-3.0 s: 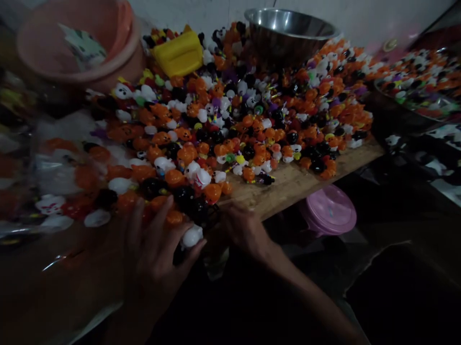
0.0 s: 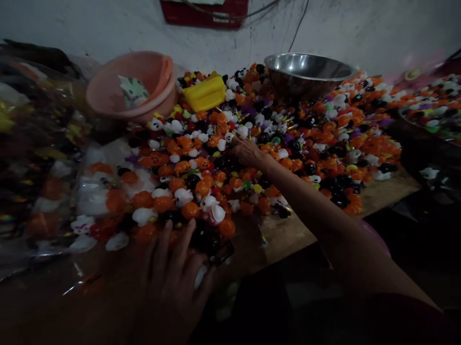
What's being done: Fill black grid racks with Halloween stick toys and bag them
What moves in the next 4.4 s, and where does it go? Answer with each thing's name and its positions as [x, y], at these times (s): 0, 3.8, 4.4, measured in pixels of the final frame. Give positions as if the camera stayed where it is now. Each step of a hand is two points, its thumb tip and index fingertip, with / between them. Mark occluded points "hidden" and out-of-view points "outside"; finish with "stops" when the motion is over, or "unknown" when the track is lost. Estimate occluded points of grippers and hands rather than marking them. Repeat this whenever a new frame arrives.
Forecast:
left hand: [207, 264]/[199, 261] [257, 266]/[263, 257] [259, 259]/[262, 247]
right hand: [236, 155]/[230, 157] [270, 191]/[267, 195] [311, 185]/[285, 186]

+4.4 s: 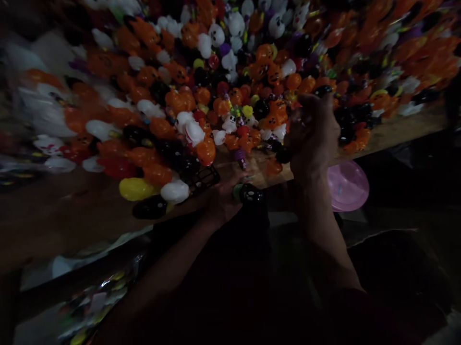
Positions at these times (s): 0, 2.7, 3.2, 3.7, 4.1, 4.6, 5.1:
black-headed stick toy with green collar: [249, 195] hidden [249, 185] [253, 184] [251, 184] [256, 184] [255, 181]
right hand: [326, 91]/[289, 99] [385, 85]/[387, 80] [412, 52]/[406, 52] [392, 76]/[381, 73] [384, 60]/[382, 62] unknown

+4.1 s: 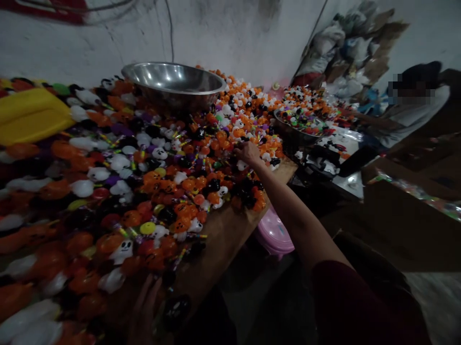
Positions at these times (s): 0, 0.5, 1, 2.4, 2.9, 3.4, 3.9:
black-headed stick toy with green collar: [176, 310] [183, 307] [163, 340] outside outside outside outside
white ghost stick toy: hidden hidden hidden [217, 234] [232, 218] stops
left hand: [168, 309]/[161, 283] [166, 305]/[163, 279] [163, 305]/[160, 278] outside outside outside/[144, 343] outside

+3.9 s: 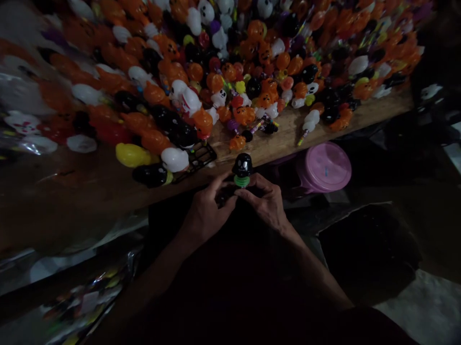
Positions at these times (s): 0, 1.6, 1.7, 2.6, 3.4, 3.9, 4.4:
black-headed stick toy with green collar: [242, 169] hidden [201, 151] [202, 149] [202, 149] [202, 149] hidden
white ghost stick toy: [310, 123] [310, 123] [310, 123] [311, 125] [228, 147] [229, 151] [239, 147]
left hand: [234, 196]/[233, 171] [210, 162]/[210, 138] [208, 160]/[208, 144] unknown
right hand: [234, 190]/[240, 190] [203, 169]/[201, 171] [204, 172]/[200, 170] [300, 136]/[305, 141] [235, 168]/[236, 169] [229, 166]/[225, 169] [230, 163]/[223, 162]

